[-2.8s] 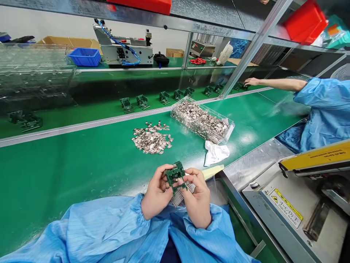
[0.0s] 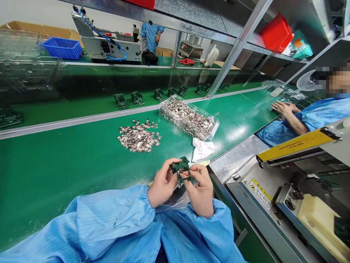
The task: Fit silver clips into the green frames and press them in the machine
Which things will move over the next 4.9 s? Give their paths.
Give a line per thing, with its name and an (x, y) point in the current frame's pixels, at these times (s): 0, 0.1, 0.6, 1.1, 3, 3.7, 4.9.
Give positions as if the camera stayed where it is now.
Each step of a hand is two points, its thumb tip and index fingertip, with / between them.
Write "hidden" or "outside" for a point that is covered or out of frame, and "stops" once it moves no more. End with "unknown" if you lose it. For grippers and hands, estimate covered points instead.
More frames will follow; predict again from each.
green plastic frame: (182, 170) (183, 171) (184, 175) outside hidden hidden hidden
green plastic frame: (343, 230) (343, 230) (343, 230) (343, 230) (106, 100) (115, 101) (115, 101)
green plastic frame: hidden hidden hidden hidden (18, 108) (18, 108) (163, 171)
left hand: (178, 174)/(180, 162) (178, 175)/(181, 163) (181, 178)/(182, 166) outside (110, 101)/(100, 92) (37, 123)/outside (164, 180)/(163, 162)
right hand: (184, 174)/(182, 173) (184, 173)/(183, 174) (188, 185)/(193, 170) outside (210, 161)/(211, 157) (148, 121)/(148, 122) (170, 176)/(168, 178)

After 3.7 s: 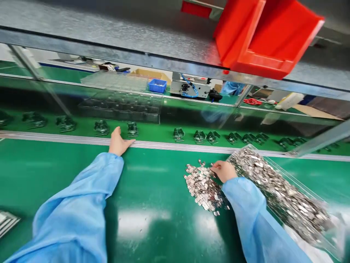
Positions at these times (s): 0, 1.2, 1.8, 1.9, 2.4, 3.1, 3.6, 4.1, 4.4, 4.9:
green plastic frame: (132, 129) outside outside outside outside outside outside outside outside outside
left hand: (132, 140)/(118, 128) outside outside outside outside outside outside outside/(253, 261) outside outside
right hand: (212, 168)/(214, 170) outside outside outside outside outside outside outside outside outside

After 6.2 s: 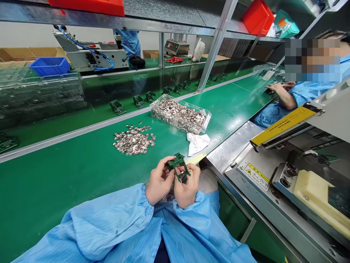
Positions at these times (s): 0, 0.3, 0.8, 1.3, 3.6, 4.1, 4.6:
green plastic frame: (340, 199) (340, 199) (340, 199) (340, 199) (233, 165) (94, 108) (103, 108)
green plastic frame: (178, 167) (179, 167) (180, 169) (272, 225) hidden hidden hidden
green plastic frame: hidden hidden hidden hidden (9, 133) (9, 133) (1, 130)
left hand: (175, 170)/(174, 158) (174, 170)/(174, 159) (178, 172)/(177, 161) (257, 200)/(265, 178) (229, 178)/(239, 168) (93, 109)/(80, 101) (29, 135)/outside
right hand: (179, 169)/(179, 170) (180, 167)/(178, 168) (181, 168)/(185, 166) (283, 246)/(292, 208) unknown

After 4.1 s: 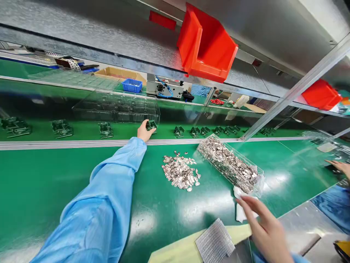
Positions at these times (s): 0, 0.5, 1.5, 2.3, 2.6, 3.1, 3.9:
green plastic frame: (106, 131) (101, 127) (137, 168) (214, 235) (217, 240) (214, 240) (220, 251)
small silver clip: hidden hidden (206, 208) (213, 237) hidden hidden hidden
left hand: (156, 130)/(149, 120) (108, 134)/(94, 126) (140, 180)/(130, 152) (216, 247)/(205, 215) (213, 249)/(209, 222) (206, 240)/(204, 222) (208, 247)/(207, 230)
right hand: (240, 203)/(237, 197) (173, 150)/(175, 151) (205, 207)/(204, 204) (215, 237)/(212, 240) (214, 239)/(213, 243) (213, 239)/(212, 238) (216, 249)/(215, 253)

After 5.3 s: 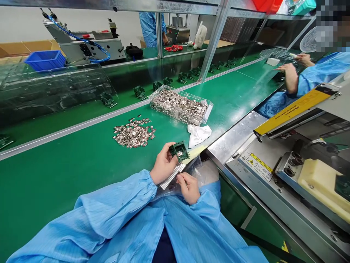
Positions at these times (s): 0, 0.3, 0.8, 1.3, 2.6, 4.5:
green plastic frame: hidden (346, 187) (346, 187) (346, 187) outside (96, 102)
green plastic frame: (179, 152) (177, 151) (177, 153) (179, 155) outside hidden
left hand: (181, 155)/(177, 145) (178, 153)/(175, 145) (176, 155)/(175, 146) (176, 158)/(176, 148) outside (101, 103)/(89, 96)
right hand: (178, 174)/(175, 183) (178, 179)/(182, 187) (188, 165)/(187, 166) (180, 155)/(179, 156) outside unknown

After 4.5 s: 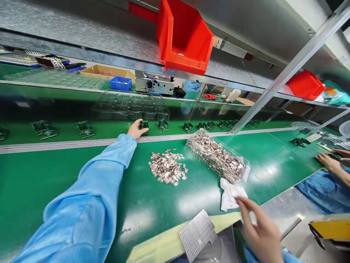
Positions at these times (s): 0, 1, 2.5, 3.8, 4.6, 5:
green plastic frame: (144, 126) (152, 128) stops
green plastic frame: (85, 129) (86, 129) (183, 214) (181, 205) (163, 202) (163, 202)
small silver clip: hidden hidden hidden hidden (187, 234) (177, 241)
left hand: (150, 130)/(143, 121) (97, 135)/(81, 121) (181, 217)/(181, 204) (183, 214)/(180, 197) (155, 223)/(160, 215) (173, 248)/(176, 246)

